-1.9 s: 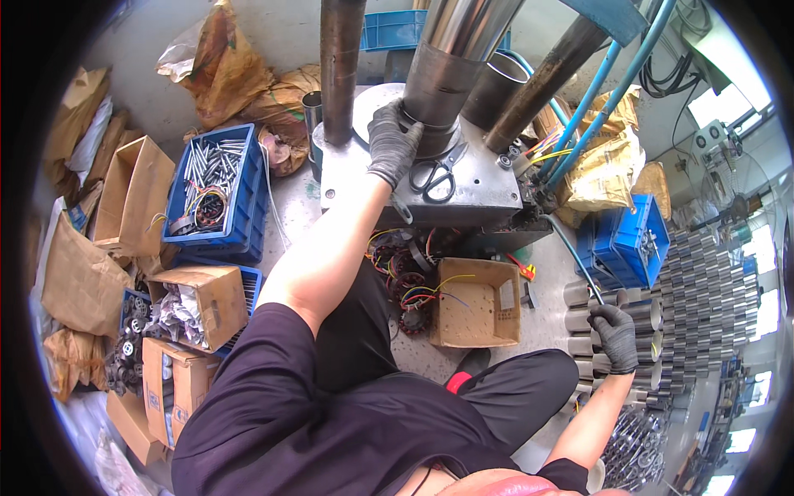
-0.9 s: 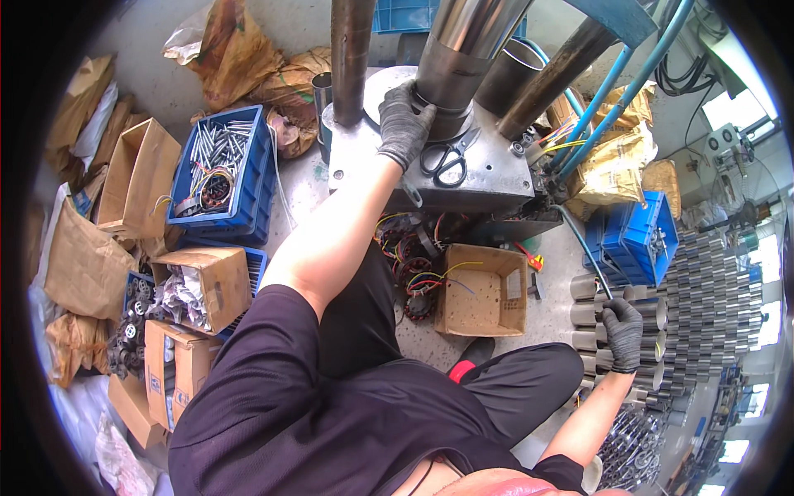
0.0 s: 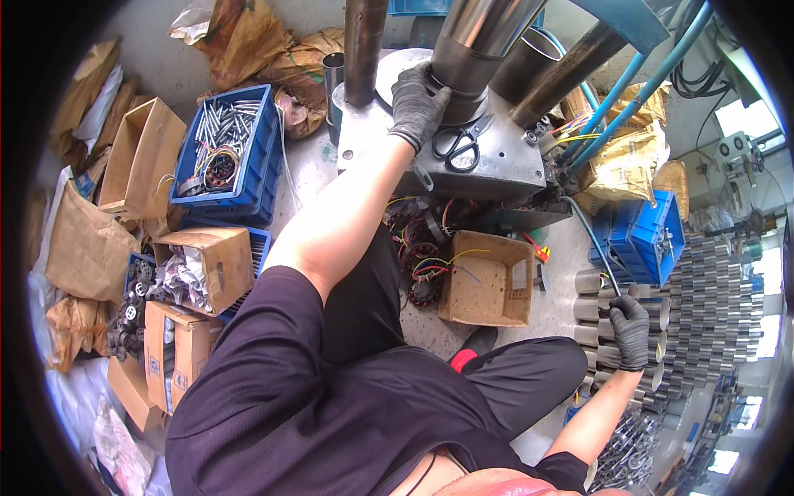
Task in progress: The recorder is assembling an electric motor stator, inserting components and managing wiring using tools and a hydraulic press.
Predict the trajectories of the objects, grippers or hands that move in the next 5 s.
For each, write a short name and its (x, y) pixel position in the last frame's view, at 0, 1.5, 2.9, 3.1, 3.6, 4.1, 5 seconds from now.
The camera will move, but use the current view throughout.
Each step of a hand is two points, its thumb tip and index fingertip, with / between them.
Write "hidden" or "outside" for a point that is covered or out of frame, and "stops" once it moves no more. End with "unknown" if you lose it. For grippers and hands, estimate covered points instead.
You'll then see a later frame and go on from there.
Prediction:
press lever with ball knob: (597, 244) (604, 243) (633, 213) (631, 196) stops
left hand: (446, 90)/(427, 65) (447, 87)/(427, 64) (459, 97)/(445, 84) (468, 144)/(462, 128) (489, 187)/(491, 167) (488, 191)/(489, 170) (389, 114)/(392, 100)
right hand: (615, 311)/(612, 305) (628, 298)/(621, 290) (697, 199)/(699, 210) (693, 164)/(698, 168) (697, 172)/(698, 164) (691, 173)/(693, 171) (688, 173)/(692, 176)

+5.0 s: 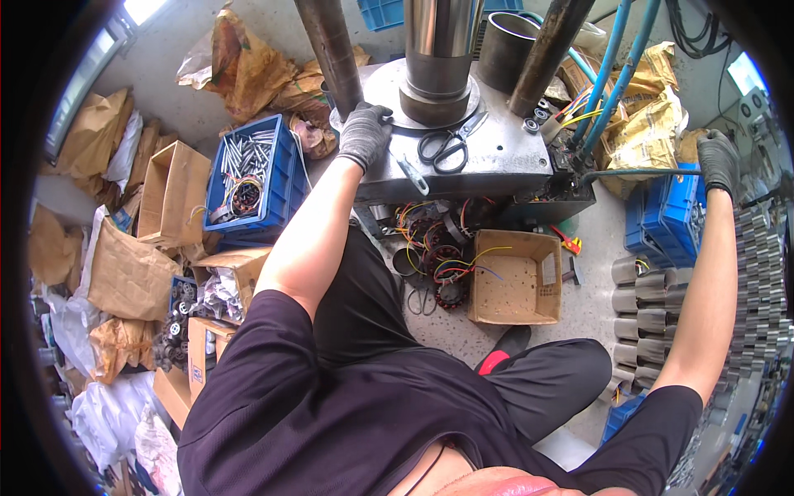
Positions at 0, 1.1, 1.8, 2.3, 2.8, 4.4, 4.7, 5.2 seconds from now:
press lever with ball knob: (645, 171) (639, 221) stops
shiny steel motor housing tube: (443, 25) (443, 25) (520, 90) (528, 191) (526, 190) (614, 369) (612, 350) (618, 357)
dull gray steel press sleeve: (438, 74) (438, 74) hidden hidden hidden (499, 149) (476, 136) (518, 154)
left hand: (385, 127)/(385, 113) (480, 93)/(496, 104) (451, 88)/(469, 88) (511, 114)/(505, 105) (528, 102)/(502, 101) (498, 89)/(487, 101) (479, 79)/(465, 87) (490, 101)/(469, 83)
right hand: (702, 134)/(708, 136) (489, 16)/outside (518, 145)/(514, 118) (522, 227)/(523, 227) (544, 215)/(537, 205) (614, 365)/(616, 360) (617, 344)/(621, 343) (588, 253)/(580, 241)

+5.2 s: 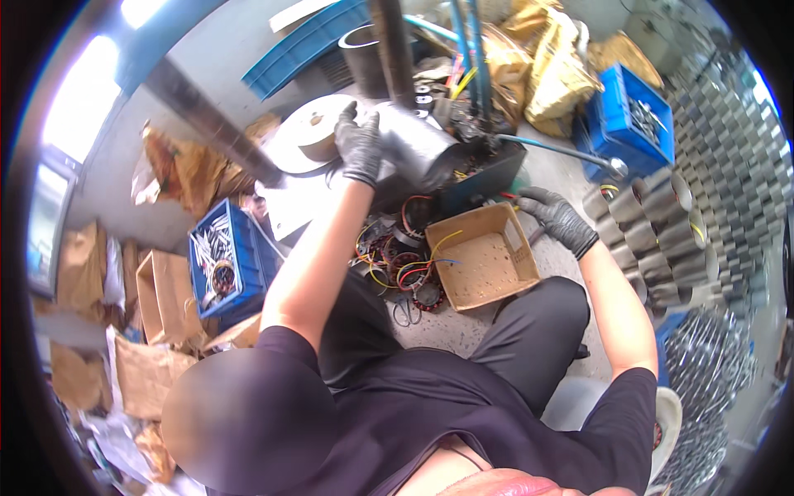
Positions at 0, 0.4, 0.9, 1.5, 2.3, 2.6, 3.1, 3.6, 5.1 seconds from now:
dull gray steel press sleeve: (416, 145) (411, 139) (334, 86) (315, 99) (304, 95) stops
left hand: (372, 112)/(351, 106) (384, 129)/(401, 136) (309, 114)/(354, 95) (322, 119)/(358, 108) (347, 113)/(370, 113) (321, 115)/(348, 112) (396, 134)/(405, 135) (413, 287)/(408, 281) (273, 144)/(268, 130)
right hand: (522, 202)/(516, 195) (430, 138)/(427, 140) (333, 112)/(316, 110) (273, 83)/(296, 65) (338, 29)/(341, 18) (391, 114)/(390, 101) (479, 268)/(481, 258) (483, 248)/(482, 229) (357, 180)/(359, 158)

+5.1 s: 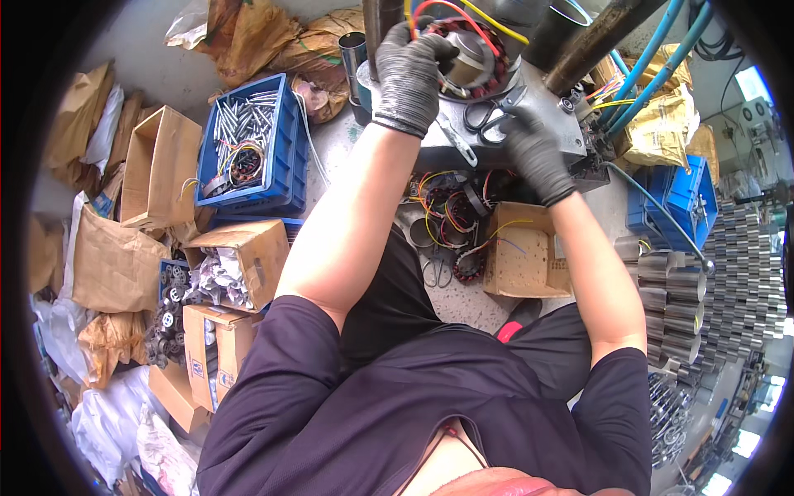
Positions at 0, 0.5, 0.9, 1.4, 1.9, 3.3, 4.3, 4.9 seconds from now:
stator with colored lead wires: (462, 57) (480, 63) (530, 100) (561, 134) (571, 148) (572, 134) (561, 141) (557, 130)
silver utility knife: (457, 139) (485, 154) (590, 173) (631, 191) (626, 196) (601, 150) hidden hidden
left hand: (444, 43)/(438, 24) (458, 43)/(448, 26) (510, 68)/(513, 69) (547, 102)/(548, 104) (567, 121)/(565, 113) (569, 154)/(587, 114) (563, 157)/(589, 113) (556, 151)/(564, 91)
right hand: (496, 134)/(503, 112) (487, 168)/(479, 151) (627, 170)/(617, 161) (627, 186)/(629, 182) (617, 192)/(621, 187) (581, 149)/(581, 141) (581, 137)/(579, 135) (593, 155)/(591, 153)

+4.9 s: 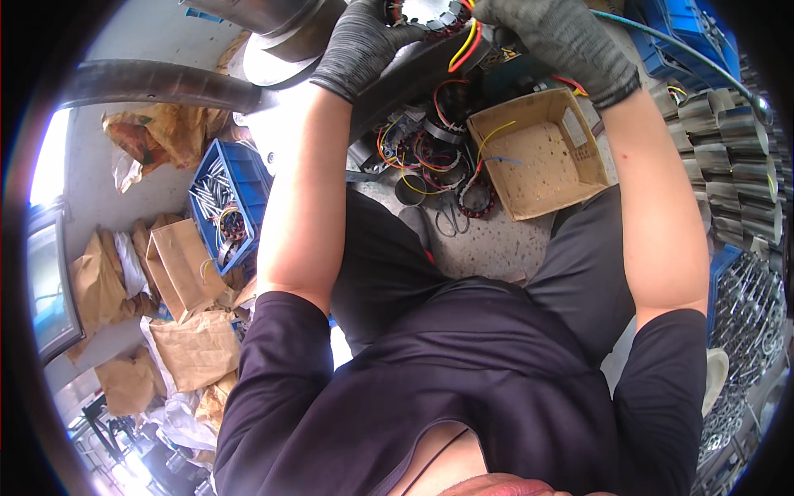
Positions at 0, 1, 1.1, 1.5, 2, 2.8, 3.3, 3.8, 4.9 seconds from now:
silver utility knife: hidden (489, 8) (475, 3) (455, 3) (492, 6) (489, 14) (516, 24) (514, 33) (512, 44)
left hand: (445, 36)/outside (425, 26)/outside (430, 26)/outside (420, 30)/outside (416, 30)/outside (412, 28)/outside (396, 22)/outside (399, 21)/outside (402, 17)/outside
right hand: (475, 10)/(477, 9) (464, 11)/(466, 6) (454, 8)/outside (434, 6)/(438, 0) (467, 10)/(464, 11) (468, 18)/(469, 15) (491, 33)/(481, 20) (492, 43)/(479, 24) (495, 57)/(476, 35)

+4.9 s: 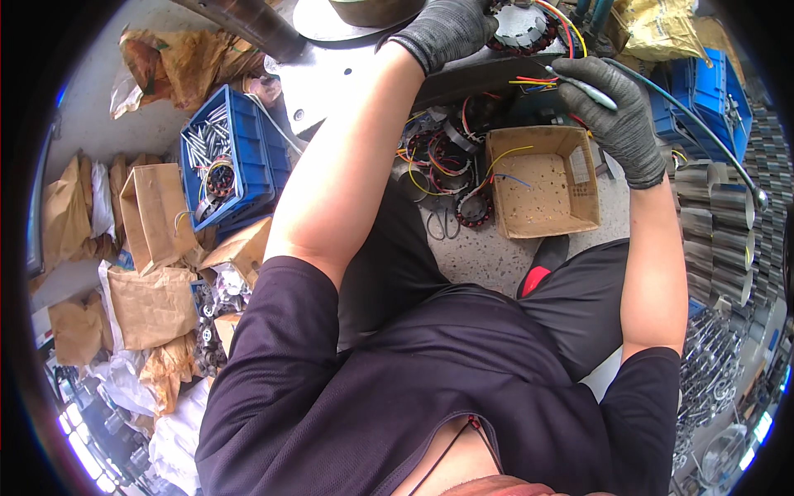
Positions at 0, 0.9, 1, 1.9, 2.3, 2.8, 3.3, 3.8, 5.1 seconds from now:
stator with colored lead wires: (521, 26) (534, 40) (535, 39) (531, 41) (530, 41) (507, 33) (517, 35) stops
silver utility knife: (583, 88) (595, 85) (600, 80) (556, 104) (577, 129) (566, 83) (588, 80) (571, 79) (571, 97)
left hand: (487, 23)/outside (534, 45)/(547, 9) (525, 43)/(541, 5) (524, 41)/(547, 3) (523, 33)/outside (474, 16)/outside (491, 17)/outside (490, 16)/outside (495, 23)/outside
right hand: (565, 93)/(556, 68) (584, 91)/(575, 69) (581, 85)/(575, 64) (554, 111)/(542, 87) (562, 137)/(555, 114) (542, 85)/(540, 62) (564, 89)/(557, 72) (552, 82)/(545, 65) (550, 101)/(542, 78)

